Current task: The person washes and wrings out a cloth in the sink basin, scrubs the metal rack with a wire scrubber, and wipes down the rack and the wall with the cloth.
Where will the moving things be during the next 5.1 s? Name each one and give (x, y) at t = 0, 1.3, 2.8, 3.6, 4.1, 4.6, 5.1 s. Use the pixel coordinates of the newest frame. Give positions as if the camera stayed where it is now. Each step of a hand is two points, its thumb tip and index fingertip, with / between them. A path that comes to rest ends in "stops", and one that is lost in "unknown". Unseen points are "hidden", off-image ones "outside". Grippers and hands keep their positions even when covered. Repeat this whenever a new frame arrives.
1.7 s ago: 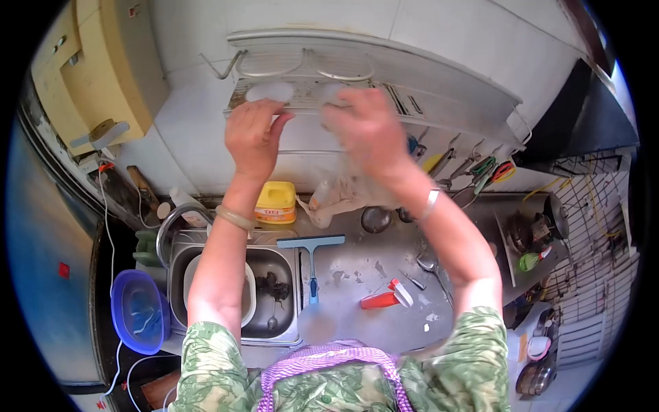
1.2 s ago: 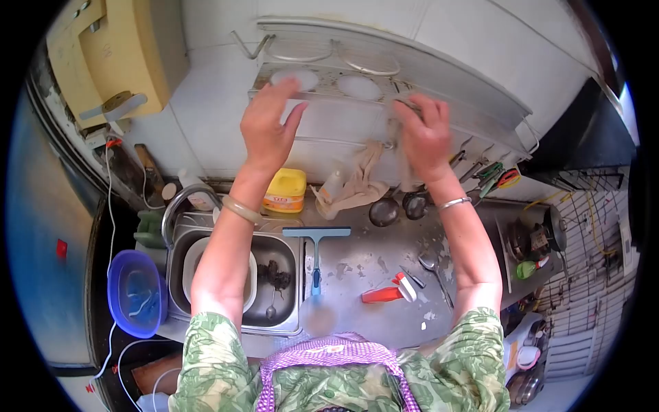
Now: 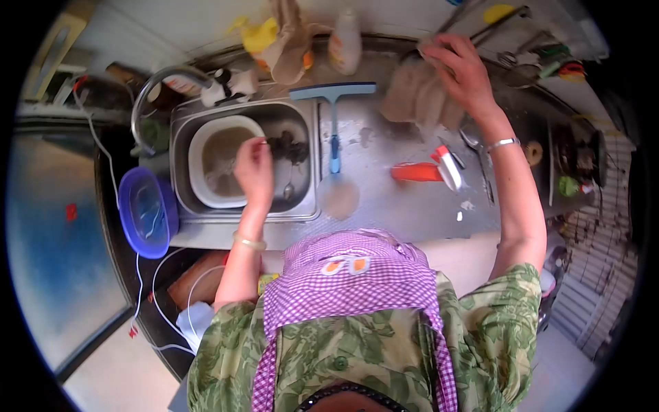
beige cleaning cloth: (419, 95) (421, 116) stops
steel wire scrubber: (288, 149) (118, 18) outside outside outside outside outside
left hand: (265, 146)/(263, 140) (113, 29)/(112, 24) outside outside outside unknown

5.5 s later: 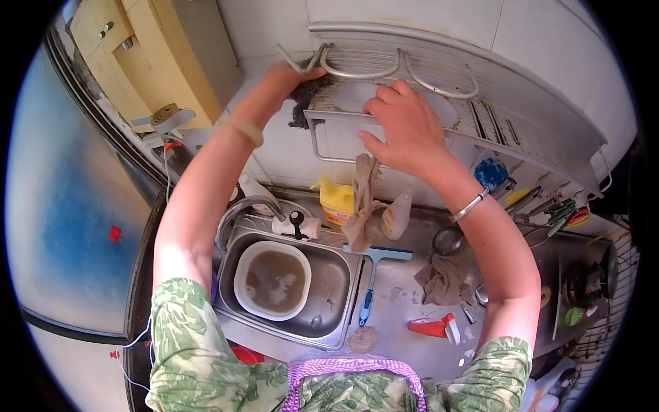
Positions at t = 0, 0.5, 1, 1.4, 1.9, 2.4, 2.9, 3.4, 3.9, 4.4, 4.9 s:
steel wire scrubber: (305, 98) (288, 101) (312, 109) (306, 108) (304, 110) (296, 109) (301, 110) (287, 123) (307, 199) (531, 140) (447, 101)
left hand: (324, 71)/(320, 75) (310, 78)/(307, 83) (341, 108)/(332, 95) (335, 108)/(322, 93) (329, 108)/(319, 96) (318, 102)/(316, 89) (330, 92)/(328, 87) (303, 97)/(297, 101) (291, 166)/(307, 166) (402, 147)/(392, 139) (380, 117)/(370, 115)
right hand: (369, 134)/(374, 116) (371, 135)/(376, 116) (369, 131)/(375, 116) (369, 131)/(375, 114) (368, 132)/(373, 115) (366, 133)/(371, 115) (367, 132)/(373, 115) (371, 132)/(374, 116) (326, 226)/(331, 169) (535, 168)/(532, 129) (461, 118)/(448, 96)

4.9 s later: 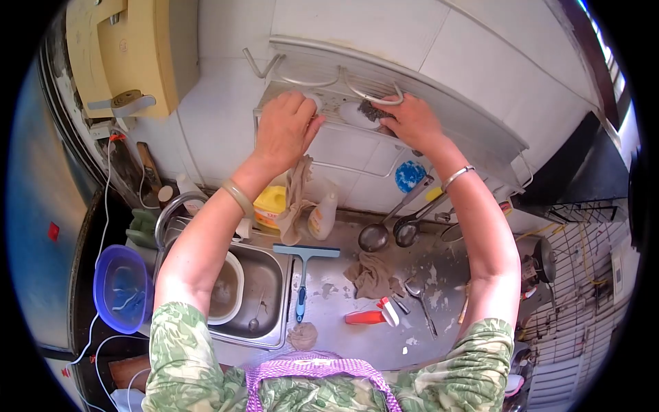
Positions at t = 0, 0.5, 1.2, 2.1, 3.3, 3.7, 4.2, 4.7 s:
steel wire scrubber: (375, 110) (373, 111) (392, 132) (351, 113) (367, 118) (362, 117) (359, 108) (359, 114)
left hand: (319, 118)/(311, 115) (317, 121)/(308, 116) (313, 121)/(307, 116) (306, 122)/(302, 119) (294, 124)/(301, 119) stops
right hand: (386, 123)/(376, 106) (383, 119)/(377, 107) (393, 136)/(389, 126) (330, 113)/(339, 120) (348, 129)/(346, 117) (378, 120)/(372, 105) (356, 86)/(346, 76) (362, 91)/(349, 90)

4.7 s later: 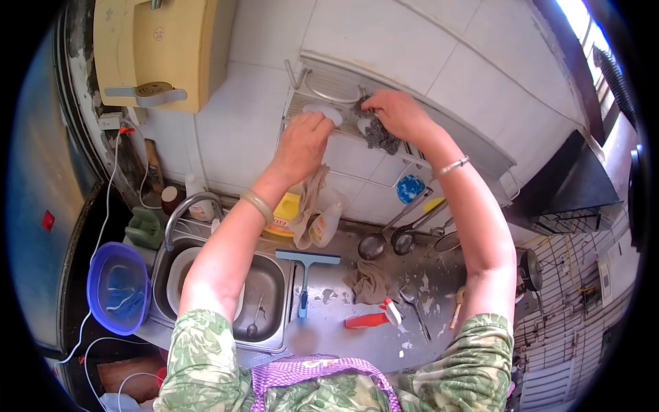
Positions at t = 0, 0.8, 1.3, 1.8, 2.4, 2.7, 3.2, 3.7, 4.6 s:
steel wire scrubber: (378, 130) (425, 139) (335, 99) (324, 103) (338, 98) (330, 107) (298, 150) (266, 115) (436, 137)
left hand: (321, 136)/(330, 130) (326, 134)/(334, 130) (285, 124)/(282, 112) (259, 116)/(261, 110) (228, 146)/(232, 141) (236, 159)/(239, 155) (220, 179)/(225, 175) (206, 195)/(209, 191) (212, 235)/(215, 232)
right hand: (382, 110)/(370, 108) (430, 120)/(424, 111) (322, 69)/(314, 63) (310, 73)/(299, 73) (324, 65)/(320, 62) (307, 74)/(300, 73) (316, 109)/(317, 109) (298, 87)/(288, 88) (439, 106)/(436, 100)

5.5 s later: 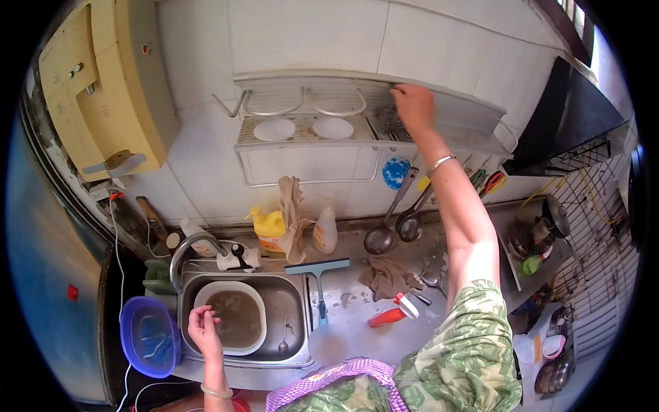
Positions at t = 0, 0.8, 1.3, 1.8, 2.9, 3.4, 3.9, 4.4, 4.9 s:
beige cleaning cloth: (387, 278) (387, 278) (387, 278) (387, 278) (387, 278) (394, 275) (512, 198) (365, 254) (245, 376)
steel wire scrubber: (390, 116) (330, 99) (320, 95) (429, 123) (327, 311) (350, 293) (350, 293) (350, 293) (343, 296)
left hand: (208, 310)/(210, 306) (212, 317)/(215, 315) (223, 321)/(226, 320) (231, 319)/(235, 319) (332, 317)/(323, 310) (321, 323)/(315, 314) (284, 339)/(280, 334) (368, 277)/(331, 235) (240, 377)/(236, 366)
right hand: (384, 90)/(386, 86) (325, 87)/(323, 83) (278, 72)/(272, 67) (413, 85)/(413, 78) (401, 269)/(399, 257) (408, 271)/(408, 270) (531, 157)/(527, 153) (405, 235)/(391, 227) (354, 301)/(336, 288)

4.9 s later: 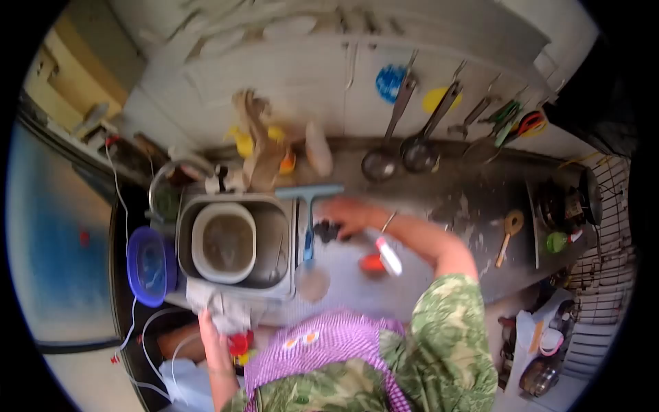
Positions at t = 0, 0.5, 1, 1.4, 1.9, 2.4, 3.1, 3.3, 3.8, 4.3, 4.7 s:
beige cleaning cloth: (219, 306) (236, 290) (259, 265) (260, 258) (266, 253) (260, 256) (265, 255) (280, 242) (259, 258) (267, 252) (269, 254)
steel wire scrubber: (332, 229) (460, 158) (482, 57) (510, 62) (473, 56) (512, 67) (509, 66) (489, 62) (526, 78) (497, 51) (430, 42)
left hand: (209, 307)/(209, 296) (228, 291)/(227, 279) (248, 269)/(241, 250) (251, 259)/(244, 237) (257, 253)/(249, 232) (255, 251)/(248, 230) (265, 246)/(259, 226) (271, 238)/(267, 218) (246, 255)/(240, 238) (265, 243)/(258, 222) (267, 241)/(261, 223)
right hand: (341, 236)/(320, 218) (467, 158)/(469, 129) (482, 56)/(477, 40) (498, 52)/(496, 41) (482, 47)/(477, 38) (499, 49)/(499, 43) (498, 50)/(494, 43) (490, 50)/(487, 41) (522, 67)/(519, 58) (493, 41)/(490, 34) (426, 32)/(416, 22)

